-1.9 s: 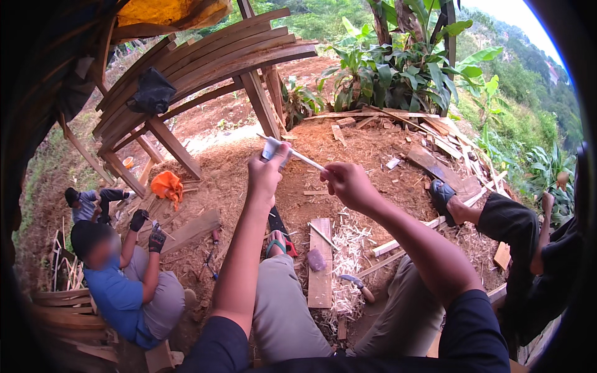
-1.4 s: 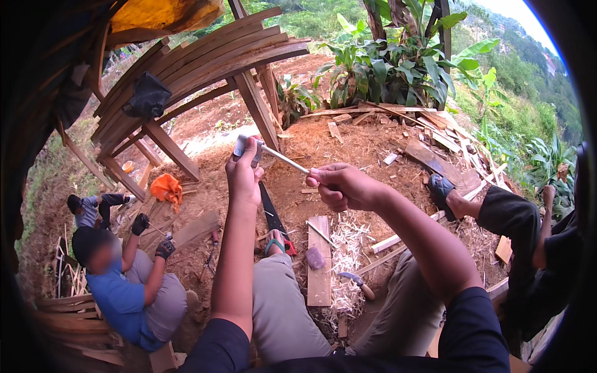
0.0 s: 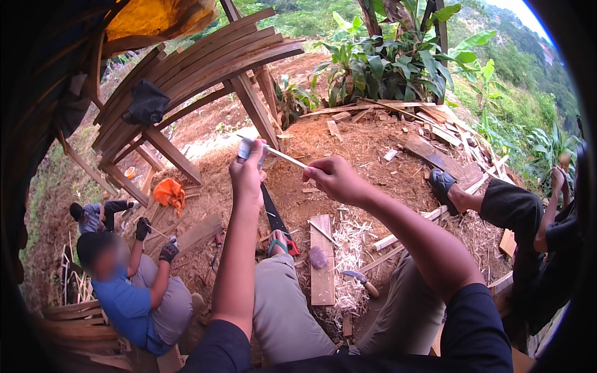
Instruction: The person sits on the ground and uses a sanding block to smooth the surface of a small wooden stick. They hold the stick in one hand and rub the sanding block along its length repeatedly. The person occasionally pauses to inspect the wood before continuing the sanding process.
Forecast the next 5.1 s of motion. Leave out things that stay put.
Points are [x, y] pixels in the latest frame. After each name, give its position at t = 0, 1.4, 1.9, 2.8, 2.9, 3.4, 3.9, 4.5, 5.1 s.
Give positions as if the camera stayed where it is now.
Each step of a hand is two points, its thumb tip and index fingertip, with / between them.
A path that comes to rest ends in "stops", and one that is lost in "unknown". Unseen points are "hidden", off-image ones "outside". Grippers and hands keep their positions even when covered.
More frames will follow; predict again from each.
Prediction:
thin pale wooden stick: [278, 153] [278, 154] [280, 154] [277, 153] [282, 160] [276, 156] [280, 159] [295, 151] [340, 132]
small gray-white sanding block: [251, 151] [242, 156] [267, 158] [263, 155] [244, 153] [244, 153] [257, 157] [221, 161] [269, 158]
left hand: [264, 142]/[269, 146] [246, 144]/[251, 144] [274, 148]/[280, 151] [269, 146]/[275, 148] [253, 143]/[260, 145] [248, 143]/[254, 144] [261, 146]/[267, 149] [222, 148]/[227, 148] [276, 149]/[281, 151]
right hand: [307, 171]/[306, 182] [312, 166]/[312, 163] [306, 173]/[304, 185] [308, 175]/[310, 175] [310, 175]/[311, 175] [307, 173]/[306, 173] [307, 179]/[311, 181] [317, 169]/[314, 174] [328, 147]/[329, 152]

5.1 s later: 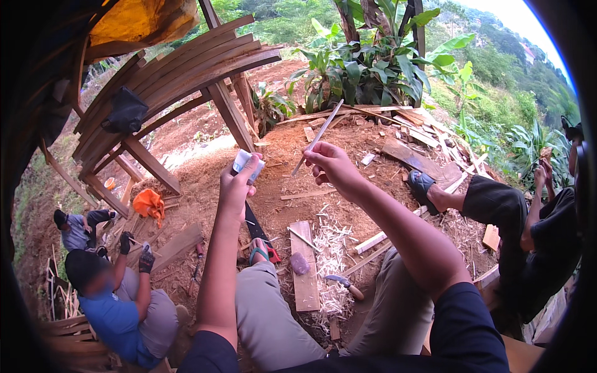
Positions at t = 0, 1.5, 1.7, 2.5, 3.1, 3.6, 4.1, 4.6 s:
thin pale wooden stick: [318, 137] [268, 158] [264, 164] [260, 158] [265, 161] [252, 157] stops
small gray-white sanding block: [247, 164] [219, 165] [213, 166] [237, 161] [252, 163] [238, 163] [250, 165] [253, 165]
left hand: [254, 155]/[259, 157] [224, 154]/[229, 157] [214, 154]/[222, 155] [241, 149]/[247, 150] [257, 154]/[264, 156] [241, 151]/[248, 153] [256, 152]/[262, 156] [258, 152]/[262, 157]
right hand: [306, 152]/[307, 157] [305, 166]/[303, 165] [303, 167]/[301, 166] [292, 169]/[291, 162] [294, 170]/[292, 189] [286, 169]/[285, 165] [285, 168]/[285, 179] [280, 173]/[284, 179]

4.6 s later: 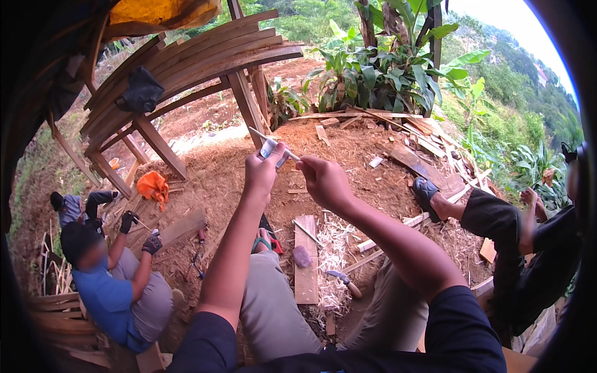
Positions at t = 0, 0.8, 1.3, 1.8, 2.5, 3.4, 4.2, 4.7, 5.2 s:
thin pale wooden stick: [277, 145] [274, 148] [280, 147] [271, 148] [272, 141] [255, 141] [262, 145] [265, 145] [270, 148]
small gray-white sanding block: [272, 153] [261, 151] [279, 156] [257, 149] [270, 151] [245, 148] [256, 150] [259, 153] [266, 155]
left hand: [279, 141]/[281, 146] [272, 142]/[276, 150] [284, 147]/[284, 153] [262, 139]/[266, 144] [274, 141]/[278, 146] [249, 139]/[253, 138] [263, 141]/[268, 145] [266, 143]/[271, 147] [274, 146]/[277, 150]
right hand: [299, 163]/[301, 169] [298, 169]/[301, 165] [300, 165]/[298, 175] [294, 167]/[291, 174] [296, 161]/[293, 171] [281, 161]/[283, 158] [287, 157]/[286, 168] [287, 161]/[283, 170] [289, 161]/[284, 173]

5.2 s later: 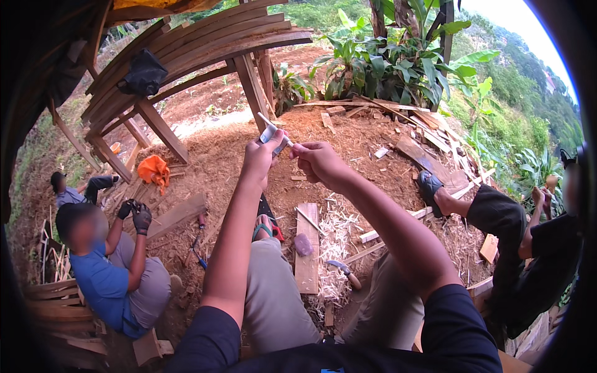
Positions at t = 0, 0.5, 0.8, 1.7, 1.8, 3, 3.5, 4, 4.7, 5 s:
small gray-white sanding block: [272, 139] [272, 137] [273, 134] [255, 136] [257, 143] [256, 144] [267, 144] stops
left hand: [281, 129]/[284, 134] [281, 129]/[282, 134] [282, 127]/[283, 132] [262, 130]/[269, 132] [265, 137]/[268, 139] [264, 137]/[264, 140] [280, 140]/[276, 143] [273, 140]/[271, 145] stops
right hand: [296, 146]/[290, 158] [296, 150]/[300, 147] [298, 145]/[298, 148] [286, 146]/[284, 155] [285, 151]/[281, 164] [284, 163]/[283, 161] [292, 154]/[297, 153] [289, 165]/[289, 166] [296, 149]/[297, 149] [287, 156]/[290, 160]

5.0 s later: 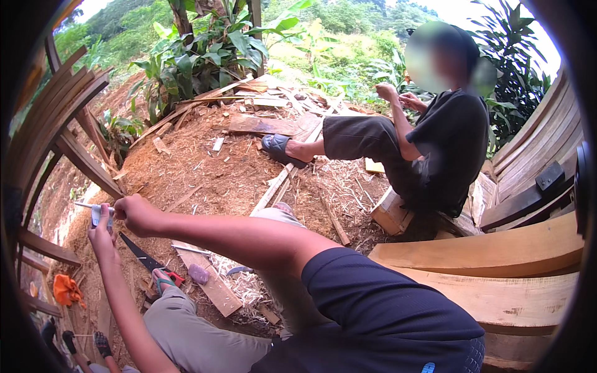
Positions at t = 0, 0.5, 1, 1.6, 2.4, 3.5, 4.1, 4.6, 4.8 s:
left hand: [103, 203]/[107, 208] [109, 199]/[114, 202] [92, 203]/[98, 202] [95, 205]/[101, 203] [94, 204]/[100, 206] [95, 193]/[99, 193] [109, 202]/[113, 206] [97, 197]/[100, 202] [101, 199]/[105, 202]
right hand: [119, 216]/[125, 217] [124, 207]/[130, 204] [114, 209]/[118, 219] [118, 211]/[123, 220] [116, 212]/[125, 223] [111, 203]/[120, 207] [125, 213]/[126, 222] [118, 211]/[124, 215] [111, 208]/[120, 222]

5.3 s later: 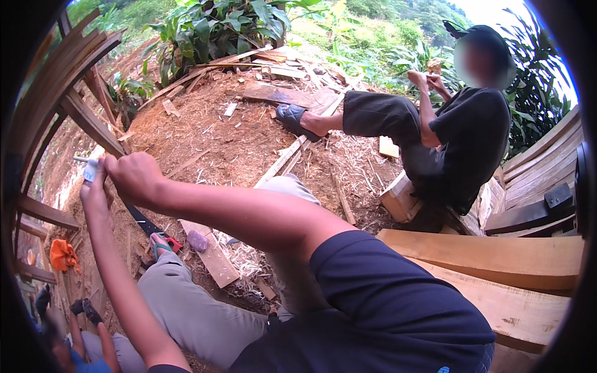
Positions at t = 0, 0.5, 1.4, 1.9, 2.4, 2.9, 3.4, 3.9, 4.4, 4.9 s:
thin pale wooden stick: [91, 161] [92, 169] [90, 134] [96, 143] [102, 148] [90, 150] [99, 145] [90, 152] [92, 140] [92, 145]
small gray-white sanding block: [92, 171] [83, 174] [97, 142] [92, 149] [95, 152] [82, 157] [99, 150] [82, 158] [100, 148] [89, 150]
left hand: [101, 157]/[104, 167] [87, 161]/[94, 162] [104, 132]/[110, 138] [96, 137]/[102, 140] [101, 139]/[107, 143] [84, 141]/[91, 146] [106, 140]/[109, 146] [86, 145]/[92, 147] [109, 136]/[114, 144] [91, 136]/[98, 140]
right hand: [120, 176]/[120, 168] [115, 172]/[124, 181] [121, 139]/[121, 134] [116, 144]/[123, 152] [121, 149]/[130, 159] [113, 154]/[121, 154] [116, 149]/[125, 156] [110, 153]/[115, 161] [118, 149]/[121, 147] [116, 152]/[121, 147]

